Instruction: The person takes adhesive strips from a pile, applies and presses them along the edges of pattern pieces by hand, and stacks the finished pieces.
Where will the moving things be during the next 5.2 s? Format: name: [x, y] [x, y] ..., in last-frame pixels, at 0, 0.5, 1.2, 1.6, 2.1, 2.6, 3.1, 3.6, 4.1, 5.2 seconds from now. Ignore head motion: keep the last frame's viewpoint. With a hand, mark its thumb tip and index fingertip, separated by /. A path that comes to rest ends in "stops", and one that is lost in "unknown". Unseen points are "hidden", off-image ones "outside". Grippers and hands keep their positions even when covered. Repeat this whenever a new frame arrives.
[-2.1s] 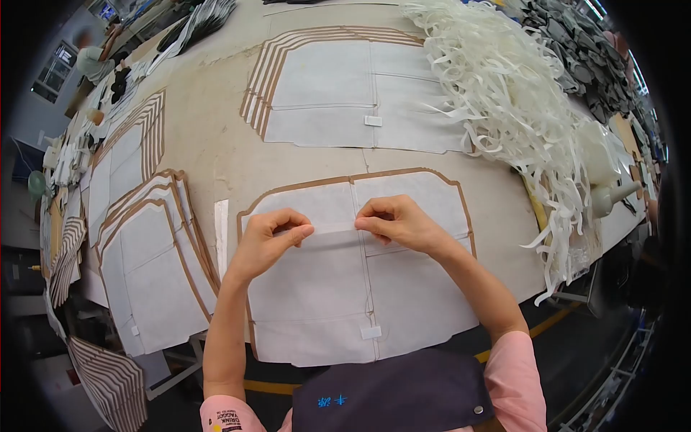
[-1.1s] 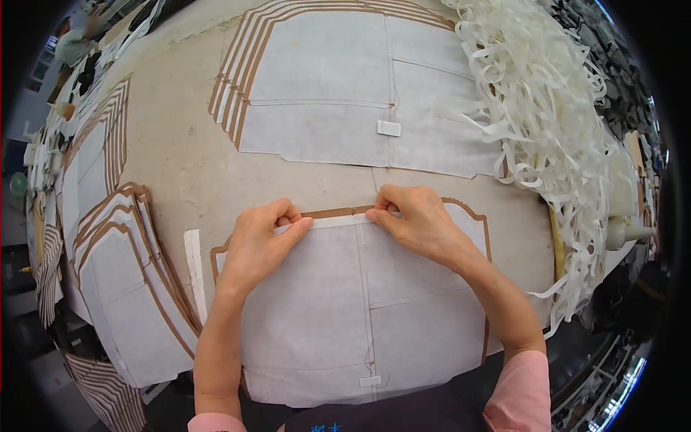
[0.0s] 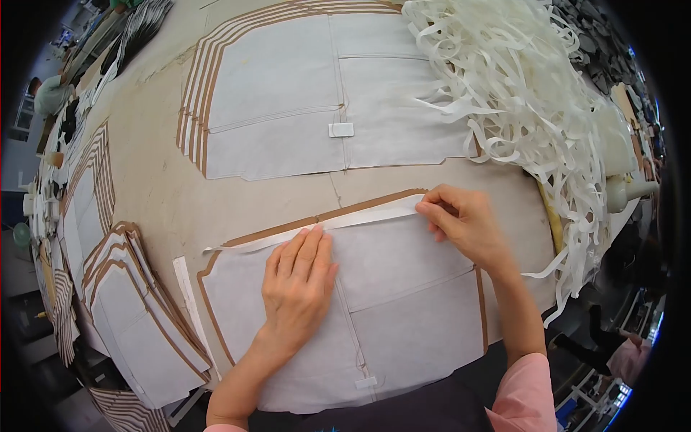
white adhesive strip: [329, 224] [360, 212] [375, 212] [383, 211] [372, 215] [354, 218] [333, 223] [290, 243] [299, 236] [275, 240]
left hand: [329, 265]/[327, 237] [352, 253]/[357, 221] [406, 236]/[421, 203] [418, 234]/[436, 205] [429, 241]/[450, 211] [431, 244]/[453, 215] [426, 251]/[445, 221] [246, 262]/[239, 253] [260, 235]/[268, 234] [225, 251]/[221, 261]
right hand: [422, 207]/[430, 214] [420, 197]/[430, 200] [449, 205]/[455, 211] [453, 207]/[460, 211] [459, 206]/[464, 210] [464, 207]/[466, 215] [463, 231]/[460, 219] [316, 242]/[308, 239] [340, 259]/[320, 246] [304, 269]/[280, 240]

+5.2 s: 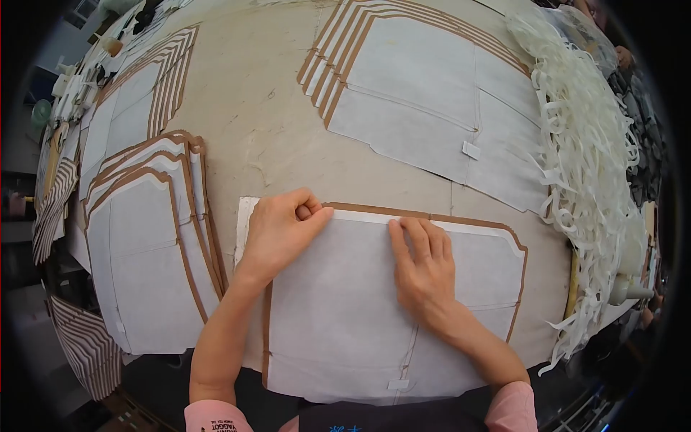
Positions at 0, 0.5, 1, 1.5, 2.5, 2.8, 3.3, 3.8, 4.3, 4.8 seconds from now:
white pattern piece with brown border: [402, 305] [402, 305] [402, 305] [402, 305] [408, 306] [231, 314] [142, 258] [139, 280] stops
white adhesive strip: [410, 222] [403, 225] [396, 226] [392, 229] [415, 257] [224, 180] [125, 176] stops
white pattern piece with brown border: [453, 110] [453, 110] [453, 110] [453, 110] [453, 110] [453, 110] [453, 110] [453, 110] [462, 89] [534, 92]
left hand: [326, 212]/[313, 220] [300, 226]/[296, 230] [297, 225]/[293, 229] [287, 234]/[284, 234] [283, 354]/[262, 357] [117, 345]/[120, 340] [73, 284]/[70, 278] [388, 224]/[392, 205] [418, 199]/[428, 175] [408, 156]/[406, 128]
right hand: [404, 259]/[401, 224] [355, 249]/[344, 218] [327, 252]/[312, 224] [328, 259]/[309, 230] [504, 328]/[512, 321] [399, 321]/[403, 313] [309, 261]/[308, 249] [453, 186]/[453, 176] [463, 153]/[470, 147] [578, 238]/[588, 237]

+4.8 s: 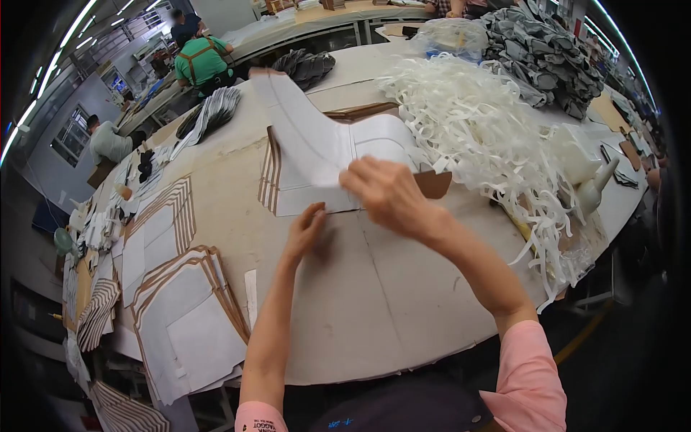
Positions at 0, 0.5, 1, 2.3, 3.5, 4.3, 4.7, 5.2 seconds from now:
white pattern piece with brown border: [340, 146] [384, 258] [399, 318] stops
white adhesive strip: hidden hidden hidden [585, 308] [601, 198] [425, 111] [416, 176] [376, 195]
left hand: [319, 215]/[317, 202] [298, 215]/[302, 214] [317, 251]/[316, 242] [534, 221]/[523, 199] [579, 186]/[571, 197] [318, 106]/[337, 122] [318, 144]/[344, 161] [247, 237]/[259, 246]
right hand: [360, 192]/[356, 188] [395, 330]/[392, 326] [396, 395]/[401, 388] [584, 336]/[588, 335] [630, 208]/[624, 221] [552, 171]/[553, 169] [432, 214]/[447, 160] [526, 167]/[526, 157]

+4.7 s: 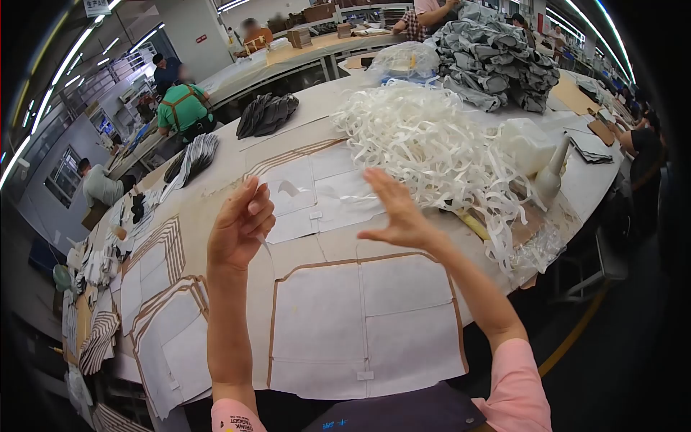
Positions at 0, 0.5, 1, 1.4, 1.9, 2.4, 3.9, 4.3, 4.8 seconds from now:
white adhesive strip: [318, 192] [312, 214] [309, 280] [327, 270] [358, 252] [349, 310] [349, 263] [352, 263] [364, 261]
left hand: [247, 180]/[265, 189] [213, 250]/[222, 257] [294, 276]/[306, 270] [299, 279]/[305, 284] [267, 246]/[293, 235] [353, 298]/[355, 310] [332, 263]/[325, 267] [339, 266]/[339, 256] [358, 284]/[360, 267]
right hand: [362, 224]/[366, 177] [463, 169]/[461, 160] [320, 293]/[311, 275] [355, 262]/[357, 268] [366, 257]/[358, 262] [344, 323]/[349, 316] [366, 258]/[375, 260] [366, 258]/[374, 260] [418, 254]/[422, 259]

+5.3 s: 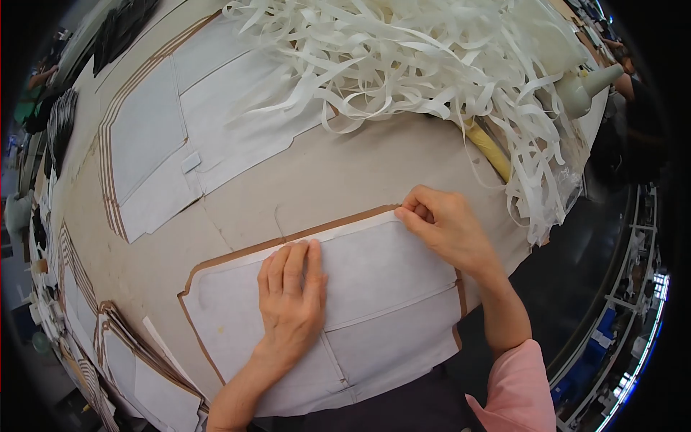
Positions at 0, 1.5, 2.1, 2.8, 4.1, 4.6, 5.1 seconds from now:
white adhesive strip: [311, 239] [332, 237] [297, 242] [241, 274] [242, 262] [244, 261] [224, 277]
left hand: [316, 277]/[314, 243] [403, 260]/[425, 225] [259, 284]/[254, 258] [208, 305]/[207, 303] [188, 284]/[189, 289] [191, 275]/[189, 278] [187, 283]/[185, 283]
right hand: [401, 212]/[410, 214] [445, 223]/[448, 225] [442, 246]/[443, 237] [306, 279]/[281, 262] [304, 277]/[272, 257] [304, 279]/[272, 257] [221, 297]/[196, 280]

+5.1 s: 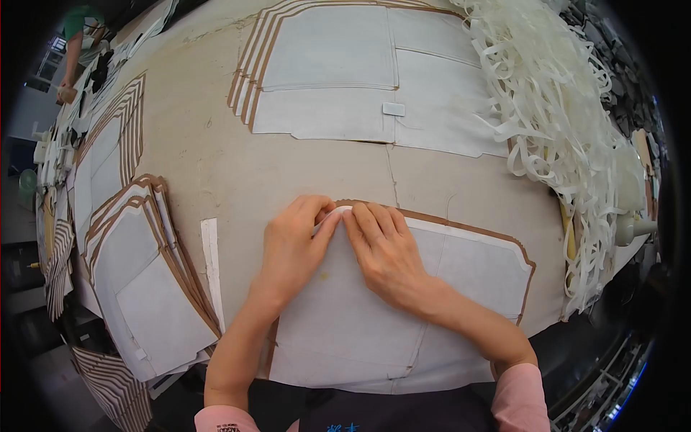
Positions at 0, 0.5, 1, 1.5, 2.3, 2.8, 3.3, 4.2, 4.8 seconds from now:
white pattern piece with brown border: [408, 302] [408, 302] [408, 302] [408, 302] [345, 316] [117, 324] [132, 314] stops
white adhesive strip: [426, 226] [412, 227] [411, 226] [431, 248] [323, 260] [74, 267] [100, 253] stops
white pattern piece with brown border: [383, 78] [383, 78] [383, 78] [383, 78] [383, 78] [383, 78] [382, 68] [374, 6] hidden
left hand: [336, 211]/[328, 209] [304, 226]/[303, 232] [304, 223]/[298, 230] [266, 319]/[258, 301] [222, 360]/[223, 355] [78, 357]/[81, 353] [198, 250]/[196, 234] [283, 96]/[268, 94] [388, 106]/[348, 50]
right hand: [361, 243]/[353, 213] [359, 244]/[343, 214] [335, 255]/[318, 224] [358, 271]/[347, 236] [474, 316]/[483, 316] [151, 295]/[165, 290] [381, 142]/[375, 130] [470, 73]/[459, 75] unknown

